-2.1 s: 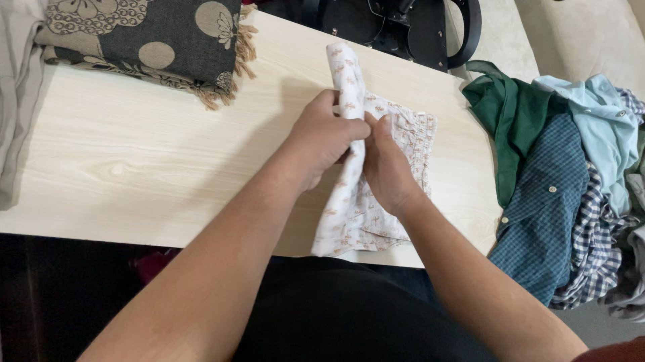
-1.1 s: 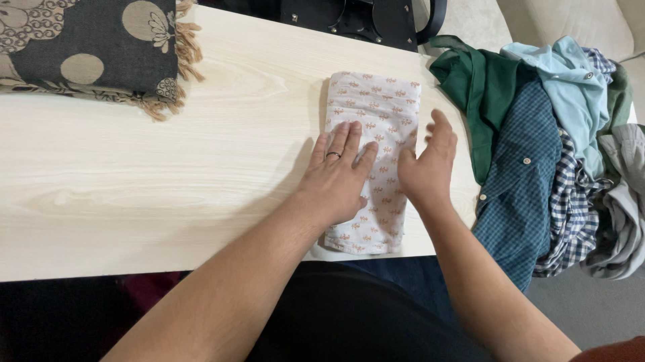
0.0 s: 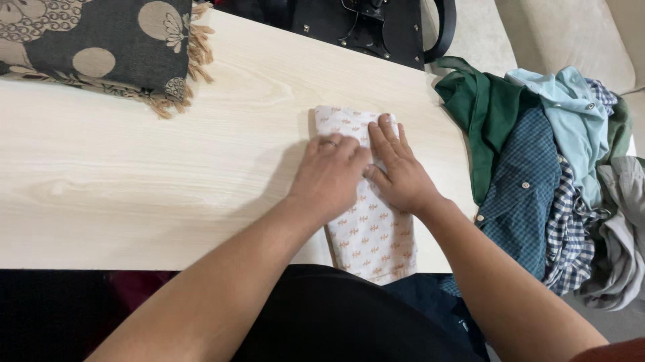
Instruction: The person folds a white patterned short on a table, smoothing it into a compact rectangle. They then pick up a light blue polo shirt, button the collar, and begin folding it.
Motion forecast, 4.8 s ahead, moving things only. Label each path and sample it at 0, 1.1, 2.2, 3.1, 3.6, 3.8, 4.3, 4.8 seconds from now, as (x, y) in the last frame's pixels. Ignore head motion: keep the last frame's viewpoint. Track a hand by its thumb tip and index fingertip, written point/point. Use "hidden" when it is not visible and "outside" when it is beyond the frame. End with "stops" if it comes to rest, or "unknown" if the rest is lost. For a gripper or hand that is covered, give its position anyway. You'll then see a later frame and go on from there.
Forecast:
white patterned shorts: (367, 193) (342, 142) (328, 148) (321, 133) (325, 153) (324, 154) (292, 110) (305, 125)
left hand: (353, 169)/(366, 153) (287, 169)/(274, 167) (307, 142)/(296, 102) (301, 143)/(281, 127) (299, 126)/(288, 142) (295, 129)/(302, 124) (274, 104)/(258, 85) (260, 100)/(261, 92)
right hand: (362, 164)/(373, 121) (329, 169)/(338, 134) (369, 152)/(381, 125) (344, 149)/(373, 139) (346, 166)/(338, 139) (357, 154)/(338, 134) (404, 154)/(343, 143) (374, 155)/(363, 135)

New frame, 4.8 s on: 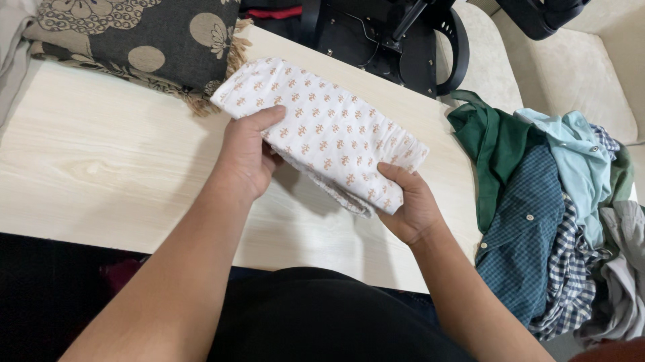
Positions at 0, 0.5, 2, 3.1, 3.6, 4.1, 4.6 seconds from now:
white patterned shorts: (321, 133) (321, 156) (78, 140) (49, 126) (77, 123) (93, 126) (84, 129)
left hand: (283, 105)/(282, 98) (277, 148)/(270, 127) (45, 152)/(13, 136) (70, 142)/outside (121, 121)/(77, 84) (123, 125)/(85, 87) (129, 125)/(105, 89)
right hand: (383, 166)/(372, 148) (373, 189)/(371, 164) (224, 171)/(231, 144) (222, 154)/(233, 131) (162, 175)/(177, 123) (170, 175)/(194, 129) (146, 167)/(174, 114)

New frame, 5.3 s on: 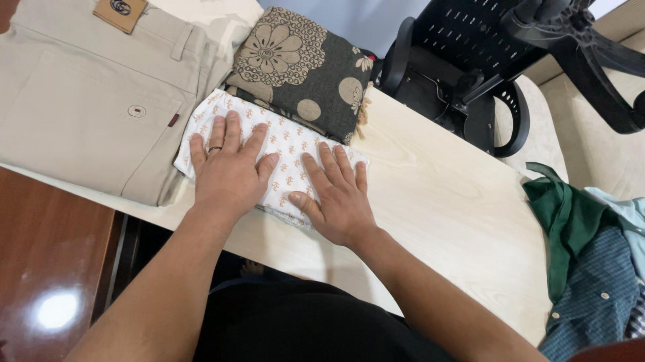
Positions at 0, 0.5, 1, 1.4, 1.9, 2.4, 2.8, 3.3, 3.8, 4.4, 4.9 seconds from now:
left hand: (275, 156)/(262, 126) (275, 156)/(261, 125) (271, 156)/(257, 127) (269, 157)/(255, 128) (269, 156)/(255, 128) (265, 168)/(251, 139) (264, 178)/(247, 143) (258, 174)/(247, 142) (271, 172)/(250, 136) (278, 177)/(261, 136) (277, 157)/(254, 133)
right hand: (292, 196)/(309, 157) (295, 197)/(310, 159) (300, 198)/(316, 161) (309, 198)/(320, 163) (301, 189)/(318, 153) (301, 183)/(316, 155) (274, 173)/(291, 140) (291, 177)/(301, 149) (296, 182)/(308, 153) (308, 190)/(318, 160) (344, 193)/(356, 164)

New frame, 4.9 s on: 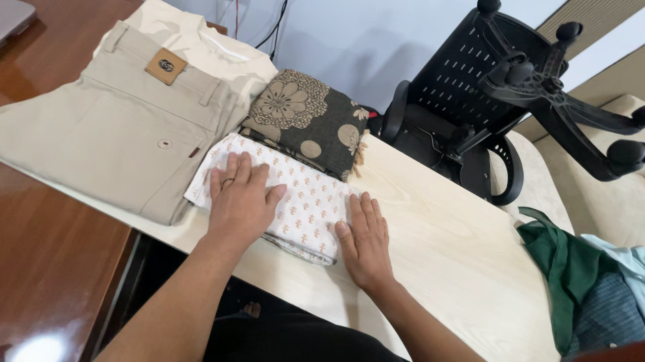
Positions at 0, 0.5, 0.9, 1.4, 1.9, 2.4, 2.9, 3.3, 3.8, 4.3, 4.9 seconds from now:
light blue polo shirt: (620, 256) (620, 256) (620, 256) (620, 256) (620, 256) (620, 256) (620, 256) (620, 256) (620, 256) outside outside
left hand: (281, 187)/(263, 165) (375, 215)/(366, 192) (408, 246)/(400, 224) (431, 265)/(423, 243) (456, 282)/(449, 263) (481, 303)/(475, 287) (477, 309)/(474, 295) (470, 305)/(472, 296) (468, 306)/(470, 296) (463, 308)/(470, 298) (468, 311)/(472, 302)
right hand: (341, 223)/(354, 197) (392, 239)/(406, 221) (424, 263)/(435, 252) (454, 281)/(462, 272) (493, 300)/(499, 295) (552, 333)/(580, 333) (561, 325)/(587, 328) (598, 322)/(603, 322) (594, 312)/(605, 310) (585, 318)/(588, 316) outside

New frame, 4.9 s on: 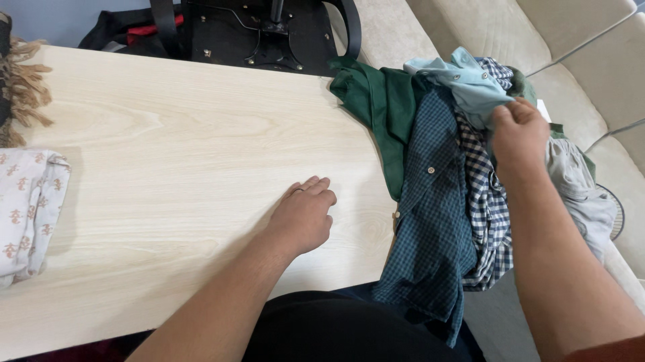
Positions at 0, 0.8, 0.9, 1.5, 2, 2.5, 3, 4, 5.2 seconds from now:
light blue polo shirt: (472, 88) (458, 126) (463, 126) (467, 143) (312, 157) (319, 202) (284, 201) (234, 239) outside
left hand: (325, 216)/(333, 201) (426, 151)/(429, 136) (430, 154)/(437, 133) (391, 77)/(426, 60) (321, 125)/(348, 97) (323, 240)/(352, 231) (294, 170)/(265, 105) (268, 159)/(270, 120) (140, 173)/(150, 167)
right hand: (497, 112)/(498, 106) (394, 234)/(399, 203) (371, 247)/(384, 209) (433, 205)/(449, 180) (441, 169)/(450, 166) (355, 173)/(345, 172) (378, 166)/(358, 148) (304, 141)/(317, 131) (191, 149)/(222, 136)

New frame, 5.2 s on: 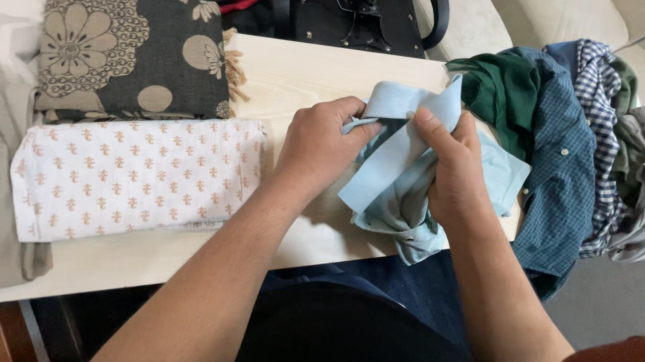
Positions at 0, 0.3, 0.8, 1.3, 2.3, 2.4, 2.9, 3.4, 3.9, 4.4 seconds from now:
light blue polo shirt: (413, 171) (420, 172) (448, 177) (463, 189) (409, 190) (414, 194) (407, 190) (414, 195) (384, 225) (397, 235)
left hand: (379, 128)/(372, 125) (390, 133)/(380, 129) (435, 145)/(419, 150) (408, 163)/(392, 150) (417, 156)/(381, 103) (417, 178)/(392, 108) (446, 183)/(452, 154) (444, 151)/(463, 144) (376, 171)/(381, 162) (397, 228)/(387, 213)
right hand: (427, 110)/(427, 104) (434, 123)/(436, 100) (477, 157)/(479, 122) (544, 152)/(545, 118) (490, 152)/(476, 142) (504, 139)/(494, 129) (496, 154)/(483, 115) (407, 223)/(388, 198) (399, 237)/(372, 216) (464, 198)/(437, 189)

